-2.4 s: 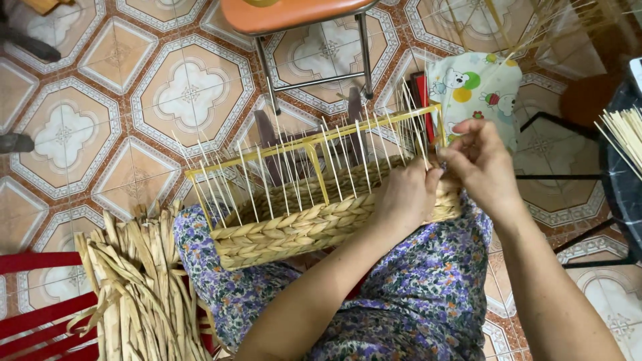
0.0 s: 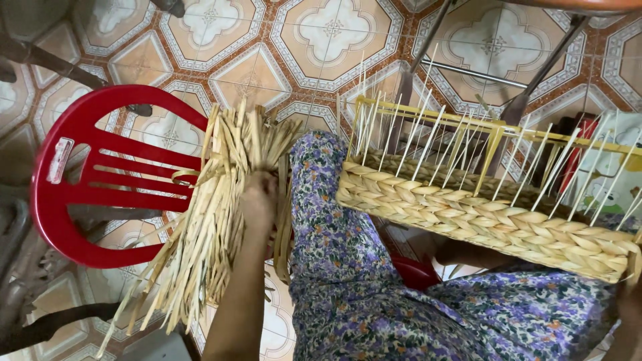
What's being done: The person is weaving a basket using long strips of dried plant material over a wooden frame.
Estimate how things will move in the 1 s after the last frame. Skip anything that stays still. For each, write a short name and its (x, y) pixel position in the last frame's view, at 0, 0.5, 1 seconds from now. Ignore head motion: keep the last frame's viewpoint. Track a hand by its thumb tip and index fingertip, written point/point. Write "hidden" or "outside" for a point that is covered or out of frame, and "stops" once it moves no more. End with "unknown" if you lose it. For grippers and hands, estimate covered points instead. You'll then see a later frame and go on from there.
single long dried plant strip: hidden (246, 183) (214, 216)
left hand: (269, 181)/(265, 178) (223, 155)/(227, 154) (138, 86)/(143, 69)

